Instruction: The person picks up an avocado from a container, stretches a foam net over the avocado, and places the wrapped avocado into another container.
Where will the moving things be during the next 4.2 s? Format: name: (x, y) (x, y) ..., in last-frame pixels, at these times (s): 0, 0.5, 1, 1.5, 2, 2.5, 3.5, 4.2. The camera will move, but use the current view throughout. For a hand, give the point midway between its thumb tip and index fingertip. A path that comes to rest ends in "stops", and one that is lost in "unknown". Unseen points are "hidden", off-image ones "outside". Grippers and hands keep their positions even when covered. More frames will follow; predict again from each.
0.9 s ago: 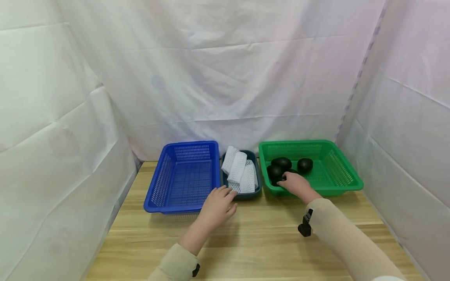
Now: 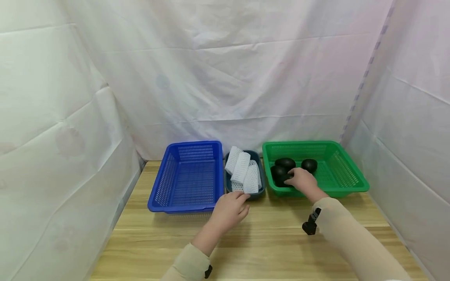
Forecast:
dark avocado: (283, 179) (285, 172) (280, 175) (260, 193) (256, 198) (257, 202) (249, 211) (247, 210)
left hand: (249, 203) (250, 202) (248, 198) (247, 194) (247, 197) (247, 200) (241, 210) (239, 210)
right hand: (288, 179) (291, 173) (285, 176) (267, 194) (263, 199) (264, 202) (258, 212) (254, 213)

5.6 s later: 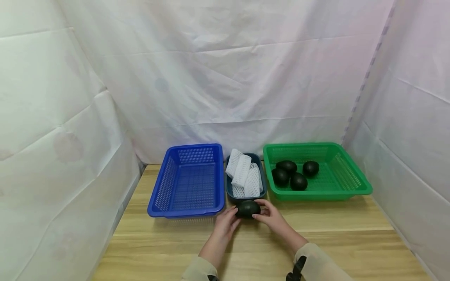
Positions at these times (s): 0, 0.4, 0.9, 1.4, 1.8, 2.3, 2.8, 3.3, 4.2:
left hand: (238, 210) (238, 212) (239, 213) (239, 215) (238, 213) (237, 213) (237, 213) (249, 214) (237, 207)
right hand: (254, 209) (255, 213) (257, 213) (257, 215) (257, 215) (256, 215) (257, 211) (253, 204) (250, 199)

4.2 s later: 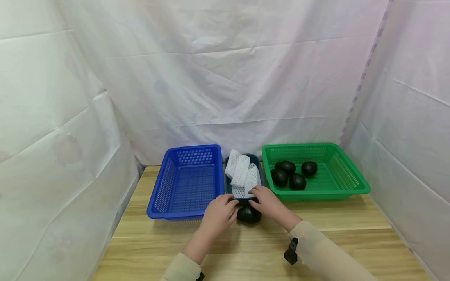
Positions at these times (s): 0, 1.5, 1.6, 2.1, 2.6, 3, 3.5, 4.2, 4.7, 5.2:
dark avocado: (249, 215) (249, 215) (249, 215) (249, 215) (249, 215) (249, 217) (248, 216) (255, 214) (261, 205) (264, 200)
white foam net: (252, 180) (249, 203) (249, 203) (247, 205) (236, 204) (234, 205) (232, 204) (229, 203) stops
left hand: (237, 207) (239, 205) (240, 205) (234, 203) (224, 204) (222, 205) (222, 205) (217, 205) stops
right hand: (249, 199) (259, 197) (258, 198) (258, 196) (259, 203) (255, 212) (251, 216) (257, 216) (264, 207) (267, 203)

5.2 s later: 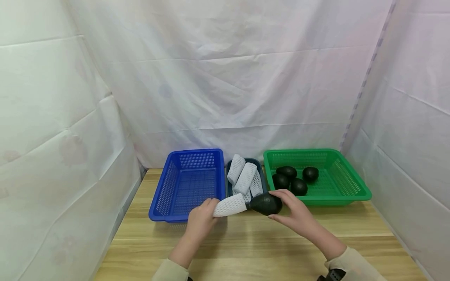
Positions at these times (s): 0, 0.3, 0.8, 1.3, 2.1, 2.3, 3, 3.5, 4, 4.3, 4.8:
dark avocado: (266, 204) (264, 204) (262, 204) (262, 205) (262, 202) (261, 204) (255, 208) (248, 210) (243, 207) stops
white foam net: (229, 206) (232, 208) (233, 209) stops
left hand: (218, 211) (219, 212) (223, 212) (223, 212) (225, 213) (224, 213) (228, 211) (235, 210) (235, 208) (236, 207) (239, 206)
right hand: (269, 207) (268, 207) (267, 207) (265, 208) (266, 206) (265, 207) (258, 212) (252, 214) (253, 211) (251, 209) (248, 210)

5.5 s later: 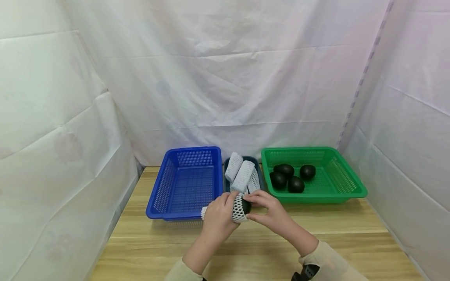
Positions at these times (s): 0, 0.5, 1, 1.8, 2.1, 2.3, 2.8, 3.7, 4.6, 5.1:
left hand: (240, 205) (241, 206) (241, 207) (241, 211) (241, 212) (236, 211) (233, 211) (233, 208) (226, 198) (227, 199)

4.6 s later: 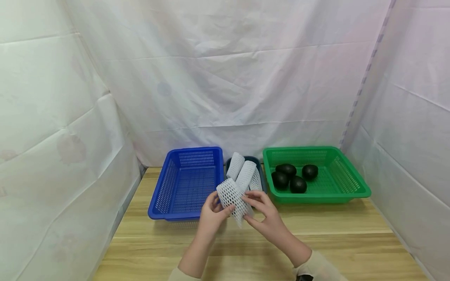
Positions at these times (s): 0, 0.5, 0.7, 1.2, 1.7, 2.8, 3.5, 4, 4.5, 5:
dark avocado: (234, 201) (235, 202) (235, 201) (241, 199) (236, 198) (203, 192) (206, 191) (205, 173) stops
white foam net: (233, 201) (235, 202) (234, 201) (241, 199) (236, 199) (203, 192) (206, 191) (205, 172) stops
left hand: (227, 198) (228, 200) (227, 200) (230, 201) (228, 198) (197, 191) (196, 186) (206, 189) (216, 193) (221, 199)
right hand: (244, 209) (246, 207) (246, 207) (251, 200) (245, 201) (216, 216) (217, 215) (217, 215) (221, 211) (257, 188)

